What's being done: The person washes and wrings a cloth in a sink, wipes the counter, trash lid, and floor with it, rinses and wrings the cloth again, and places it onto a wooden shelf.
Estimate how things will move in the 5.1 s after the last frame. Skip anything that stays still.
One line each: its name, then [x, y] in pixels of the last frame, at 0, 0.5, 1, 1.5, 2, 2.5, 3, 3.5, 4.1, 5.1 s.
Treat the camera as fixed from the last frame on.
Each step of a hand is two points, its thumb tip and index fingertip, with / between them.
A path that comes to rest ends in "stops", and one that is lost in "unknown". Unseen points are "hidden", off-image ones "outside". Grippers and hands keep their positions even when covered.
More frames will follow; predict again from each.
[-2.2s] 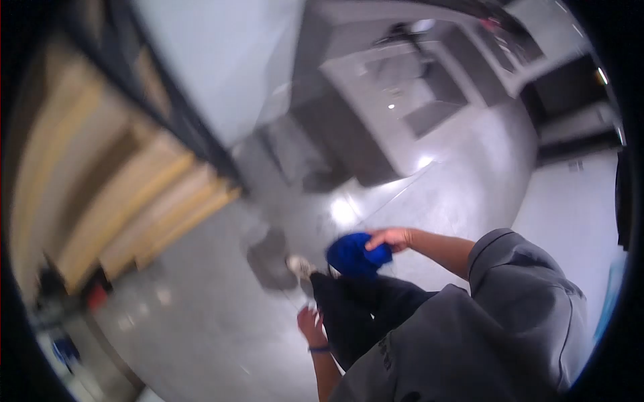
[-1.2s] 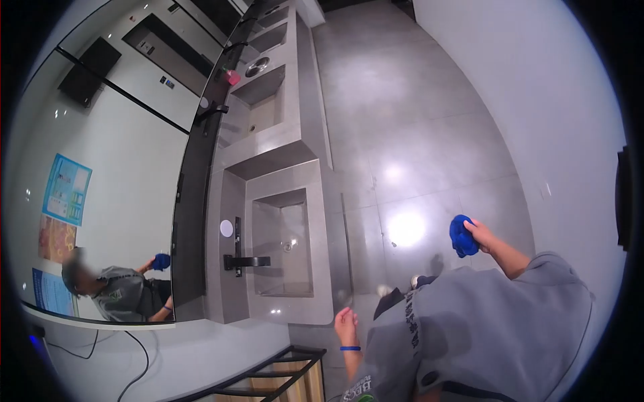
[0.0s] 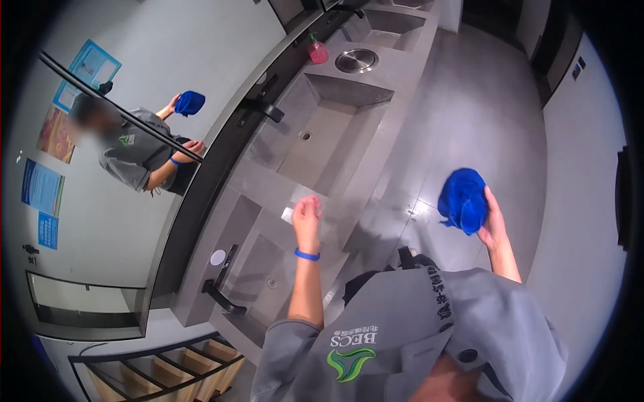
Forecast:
blue cloth: [464, 201] [376, 162] [343, 171] [339, 206] [317, 210] [341, 197] [335, 192] [328, 180] [323, 195] [329, 183]
left hand: [310, 199]/[314, 196] [280, 162]/[291, 149] [289, 163]/[294, 151] [291, 191]/[293, 180] [279, 225]/[286, 215] [298, 187]/[300, 189] [309, 197]/[318, 184] [316, 180]/[318, 193] [312, 200]/[318, 206] [304, 169]/[307, 183]
right hand: [487, 186]/[469, 184] [384, 144]/[373, 139] [337, 160]/[332, 157] [314, 194]/[311, 191] [292, 205]/[295, 201] [317, 189]/[315, 188] [315, 181]/[321, 186] [308, 166]/[313, 168] [306, 199]/[295, 198] [307, 160]/[303, 171]

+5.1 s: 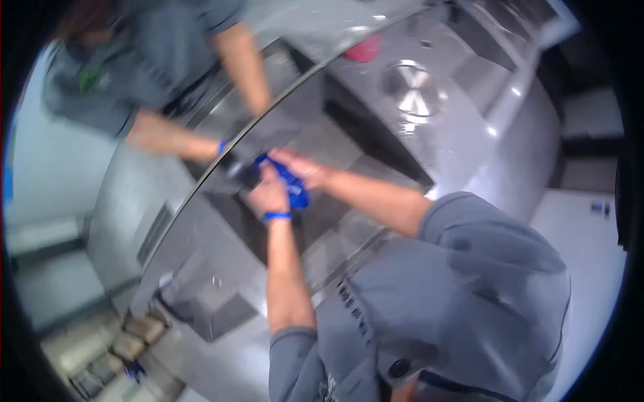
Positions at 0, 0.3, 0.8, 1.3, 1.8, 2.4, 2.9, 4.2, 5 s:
blue cloth: [287, 183] [288, 208] [281, 228] [271, 231] [279, 253] [280, 220] [288, 226] [306, 401] outside
left hand: [265, 161]/[265, 171] [265, 187]/[262, 187] [258, 222]/[274, 206] [257, 230]/[269, 215] [244, 269]/[261, 216] [264, 218]/[269, 226] [263, 223]/[278, 217] [333, 396]/outside outside
right hand: [272, 152]/[266, 155] [273, 177]/[265, 185] [274, 232]/[267, 214] [266, 248]/[248, 210] [291, 304]/[273, 304] [276, 200]/[272, 204] [272, 198]/[272, 208] [295, 401]/[296, 399] outside

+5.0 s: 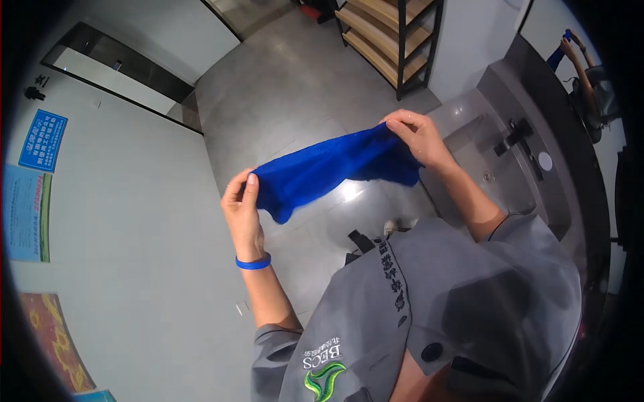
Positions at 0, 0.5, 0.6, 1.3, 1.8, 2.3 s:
blue cloth: [335, 169] [269, 114] [247, 115] [243, 48] [284, 3] outside
left hand: [252, 175]/[254, 170] [259, 98]/[262, 94] [251, 92]/[255, 89] [207, 15]/[208, 14] outside outside
right hand: [389, 122]/[385, 127] [285, 98]/[272, 81] [269, 108]/[255, 96] [299, 81]/[295, 77] [371, 10]/[370, 7] outside

